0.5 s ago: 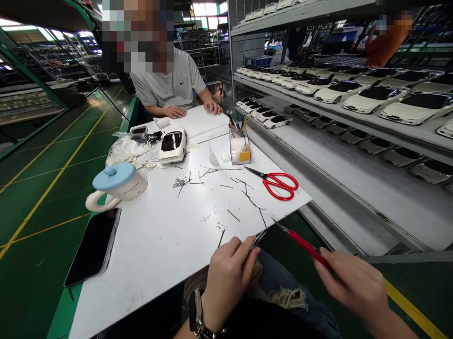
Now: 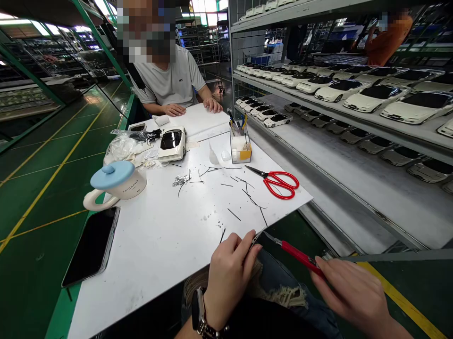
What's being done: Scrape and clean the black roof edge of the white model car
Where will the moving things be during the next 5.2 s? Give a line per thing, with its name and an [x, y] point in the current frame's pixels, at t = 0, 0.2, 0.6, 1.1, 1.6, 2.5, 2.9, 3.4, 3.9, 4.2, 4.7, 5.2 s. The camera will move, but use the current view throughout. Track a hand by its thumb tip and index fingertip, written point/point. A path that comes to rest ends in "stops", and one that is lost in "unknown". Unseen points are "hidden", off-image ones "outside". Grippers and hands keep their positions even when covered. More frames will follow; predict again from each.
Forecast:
black metal tweezers: [251, 245] [253, 246] [253, 245] [255, 239] [259, 236] [257, 245] [257, 247] [258, 236] [260, 240] [259, 254] [257, 261] [258, 267]
red craft knife: [300, 256] [305, 242] [301, 256] [303, 259] [301, 258] [312, 247] [305, 259] [305, 258] [311, 255] [309, 260] [310, 266] [320, 256]
left hand: [255, 246]/[255, 231] [254, 248]/[255, 240] [250, 245]/[253, 235] [246, 241]/[254, 232] [248, 240]/[256, 229] [254, 245]/[262, 236] [259, 246]/[270, 238] [245, 236]/[256, 225] [258, 242]/[262, 229] [265, 241]/[278, 257] [262, 245]/[280, 268] [264, 250]/[282, 276]
right hand: [314, 270]/[314, 270] [318, 255]/[320, 254] [317, 270]/[316, 266] [320, 272]/[318, 266] [322, 272]/[321, 267] [323, 266]/[326, 264] [322, 268]/[323, 265] [323, 268]/[324, 265] [323, 268]/[322, 264] [319, 266]/[320, 262] [319, 272]/[317, 272] [325, 266]/[325, 264]

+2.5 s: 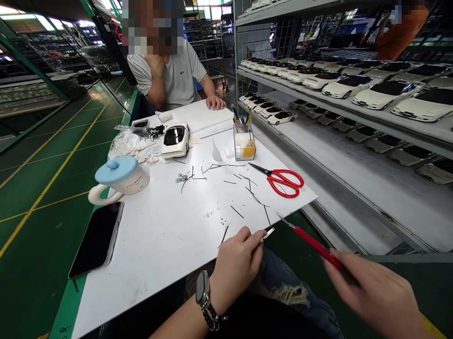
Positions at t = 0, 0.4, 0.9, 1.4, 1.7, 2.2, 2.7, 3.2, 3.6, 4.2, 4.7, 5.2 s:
black metal tweezers: [260, 242] [261, 244] [262, 232] [263, 236] [263, 250] [261, 257] [263, 263] [265, 265] [270, 274] [269, 266] [266, 256] [221, 233]
red craft knife: [316, 246] [309, 257] [309, 255] [315, 253] [313, 258] [314, 263] [326, 255] [311, 268] [315, 234] [319, 261] [314, 260] [262, 176]
left hand: [257, 242]/[266, 233] [263, 244]/[274, 236] [249, 233]/[260, 222] [262, 239]/[266, 227] [269, 239]/[282, 255] [266, 243]/[284, 266] [268, 247]/[286, 274] [270, 248]/[287, 275] [275, 255]/[292, 289] [275, 253]/[288, 276] [273, 254]/[268, 278] [229, 230]/[235, 240]
right hand: [328, 266]/[331, 263] [327, 267]/[328, 264] [328, 267]/[329, 265] [328, 267]/[327, 263] [324, 265]/[324, 261] [323, 271]/[321, 270] [329, 265]/[330, 263] [325, 275]/[319, 271] [325, 248]/[330, 250] [327, 265]/[325, 263] [326, 265]/[323, 262] [266, 181]/[274, 187]

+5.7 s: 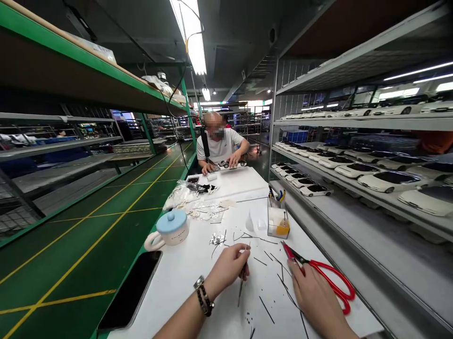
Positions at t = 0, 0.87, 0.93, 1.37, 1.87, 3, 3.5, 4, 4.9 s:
black metal tweezers: [243, 278] [254, 259] stops
red-handled scissors: [325, 278] [309, 268] [311, 270] [323, 279] outside outside outside outside [315, 263]
translucent white backing sheet: [255, 224] [251, 223] [251, 223] [252, 223] [299, 289] [314, 286] [312, 287] [311, 286] [255, 221]
left hand: [250, 251]/[252, 250] [253, 228]/[246, 219] [251, 222]/[245, 213] [252, 208]/[254, 211] [321, 272]/[330, 281] [332, 287]/[341, 293] [329, 290]/[340, 291] [327, 287]/[338, 287] [255, 212]/[251, 211]
right hand: [299, 276]/[290, 262] [318, 265]/[313, 264] [327, 274]/[320, 272] [333, 281]/[333, 280] outside outside outside outside [320, 273]/[321, 254]

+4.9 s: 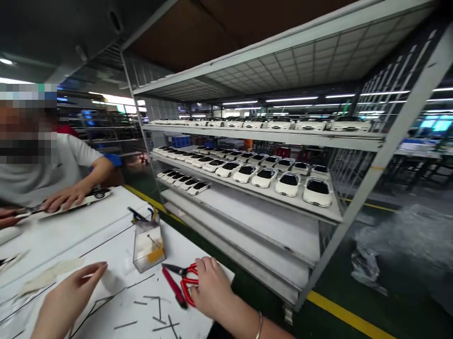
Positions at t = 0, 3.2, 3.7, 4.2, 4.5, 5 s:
red-handled scissors: [188, 278] [183, 307] stops
right hand: [193, 285]/[193, 262] outside outside outside outside outside

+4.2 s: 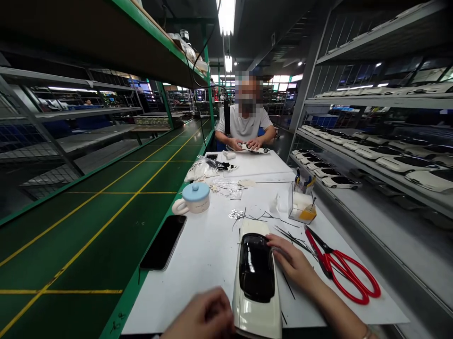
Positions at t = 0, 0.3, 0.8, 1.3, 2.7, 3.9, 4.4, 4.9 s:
black metal tweezers: [298, 242] [298, 242] [298, 242] [298, 242] [358, 258] [248, 269] [242, 250] [243, 251]
white model car with black roof: [256, 277] [256, 274] [255, 272] [257, 267] [252, 270] [236, 251] stops
left hand: [236, 308]/[230, 317] [241, 241]/[244, 234] [238, 238]/[241, 241] [255, 241]/[249, 229] [264, 255]/[252, 229] [222, 267]/[220, 233] [217, 266]/[215, 242] [217, 266]/[219, 255]
right hand: [275, 251]/[266, 244] [275, 247]/[268, 233] [282, 245]/[279, 243] [286, 259]/[284, 240] [350, 234]/[342, 225] [242, 264]/[243, 263] [237, 251]/[245, 249] [238, 251]/[245, 248]

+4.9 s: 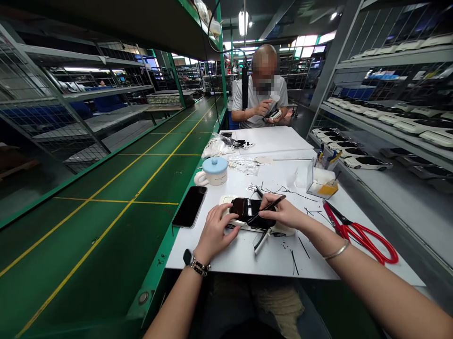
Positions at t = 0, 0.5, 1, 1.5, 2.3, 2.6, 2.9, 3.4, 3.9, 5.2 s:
black metal tweezers: [268, 208] [267, 210] [267, 225] [266, 210] [264, 211] [260, 203] [255, 209] [266, 205] [265, 208] [262, 211]
right hand: [259, 213]/[264, 212] [257, 214]/[263, 215] [261, 226]/[266, 227] [256, 215]/[261, 216] [257, 218]/[260, 214] [253, 213]/[256, 210] [251, 214]/[254, 212] [261, 215]/[263, 212] [259, 215]/[262, 211] [254, 217]/[258, 214]

